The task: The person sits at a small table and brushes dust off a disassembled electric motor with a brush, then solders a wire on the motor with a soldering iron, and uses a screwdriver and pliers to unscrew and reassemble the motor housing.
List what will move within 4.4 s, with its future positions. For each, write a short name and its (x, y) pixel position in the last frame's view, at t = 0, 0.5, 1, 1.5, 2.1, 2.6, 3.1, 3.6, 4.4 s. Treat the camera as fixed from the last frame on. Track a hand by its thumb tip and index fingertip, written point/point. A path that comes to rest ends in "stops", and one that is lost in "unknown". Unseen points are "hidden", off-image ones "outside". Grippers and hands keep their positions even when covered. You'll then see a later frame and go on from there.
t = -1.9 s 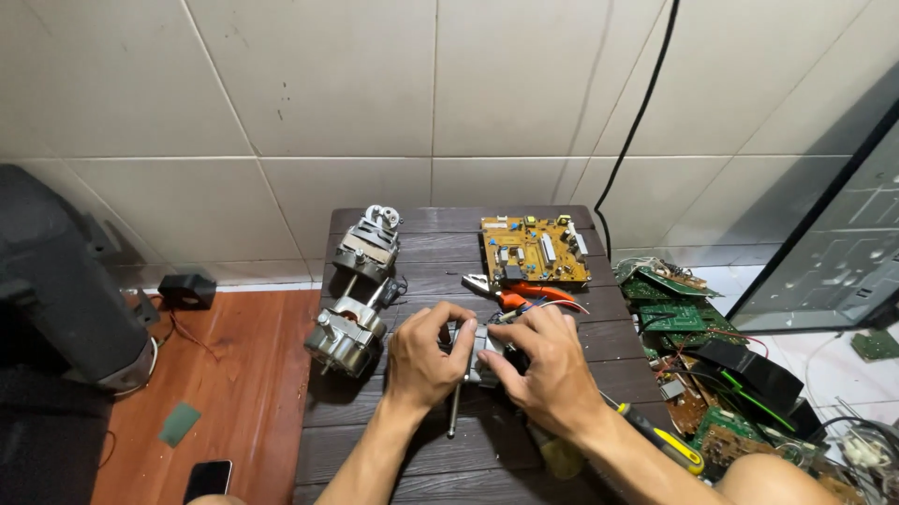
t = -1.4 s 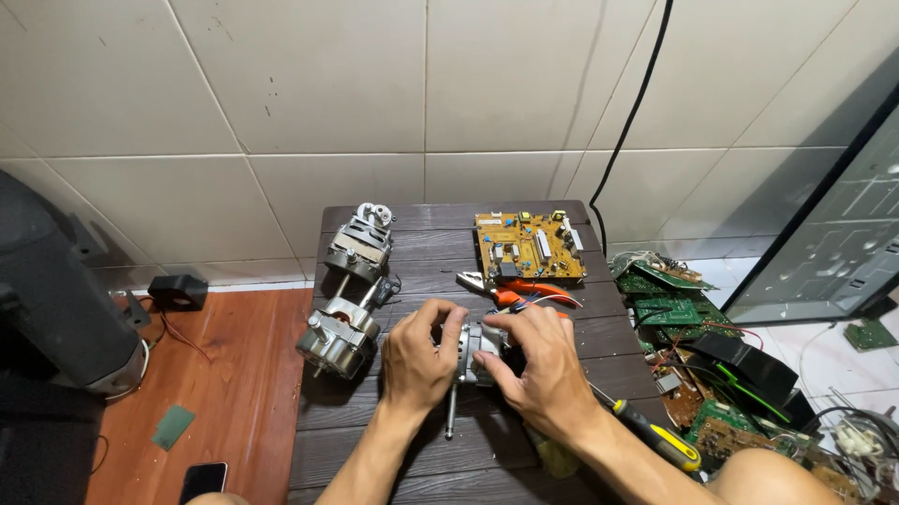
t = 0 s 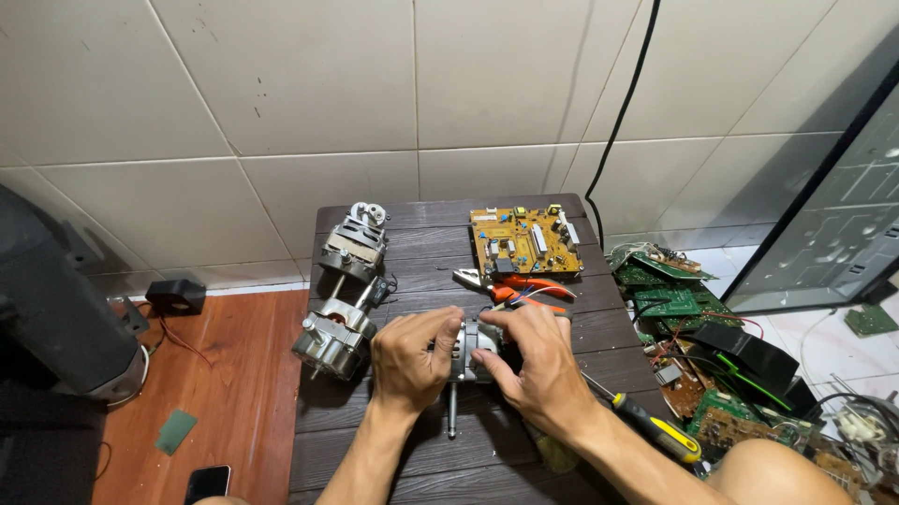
left hand: (459, 320)/(458, 315) (458, 324)/(458, 311) (456, 321)/(461, 322) (457, 325)/(461, 321) (457, 324)/(462, 318) (458, 326)/(464, 316) (477, 339)/(467, 316) (478, 341)/(477, 319) (478, 348)/(470, 321)
right hand: (475, 356)/(482, 324) (475, 357)/(480, 325) (474, 356)/(480, 326) (475, 357)/(480, 323) (474, 357)/(481, 327) (485, 333)/(489, 331) (502, 342)/(502, 333) (492, 344)/(496, 332) (500, 339)/(496, 336)

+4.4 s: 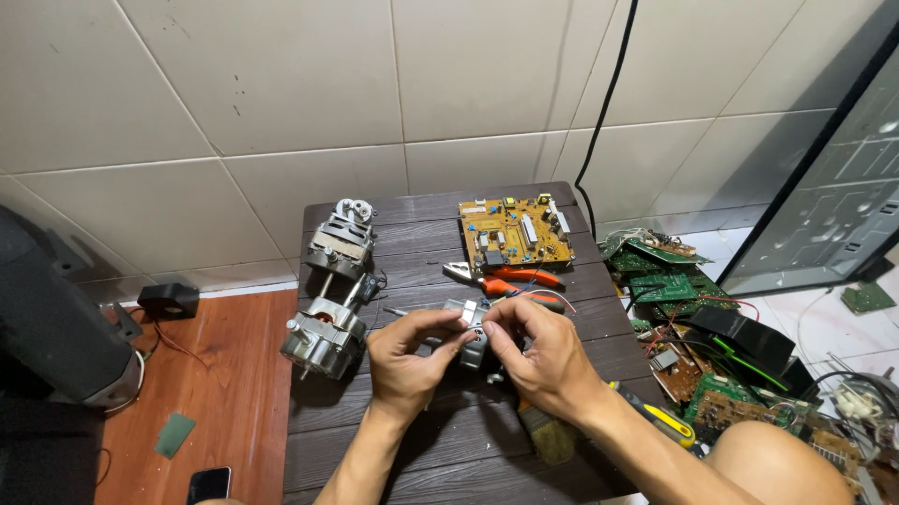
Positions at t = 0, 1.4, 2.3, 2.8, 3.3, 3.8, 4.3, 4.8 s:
silver electric motor with black gearbox: (468, 331) (469, 329) (469, 329) (469, 329) (469, 329) (469, 329) (458, 299) (458, 291)
long screwdriver with yellow and black handle: (621, 390) (621, 390) (645, 394) (733, 416) (698, 413) (704, 344) (641, 321) (627, 323)
small metal screw: hidden (478, 331) (414, 377) hidden hidden hidden hidden (433, 390)
left hand: (471, 340)/(461, 313) (475, 340)/(469, 328) (416, 391)/(410, 361) (427, 402)/(417, 358) (443, 405)/(417, 347) (470, 375)/(455, 294) (468, 344)/(449, 257) (467, 335)/(449, 248)
right hand: (492, 330)/(488, 327) (491, 325)/(504, 344) (649, 405)/(653, 399) (716, 408)/(723, 414) (672, 400)/(672, 395) (704, 360)/(682, 336) (668, 348)/(651, 316) (664, 357)/(646, 324)

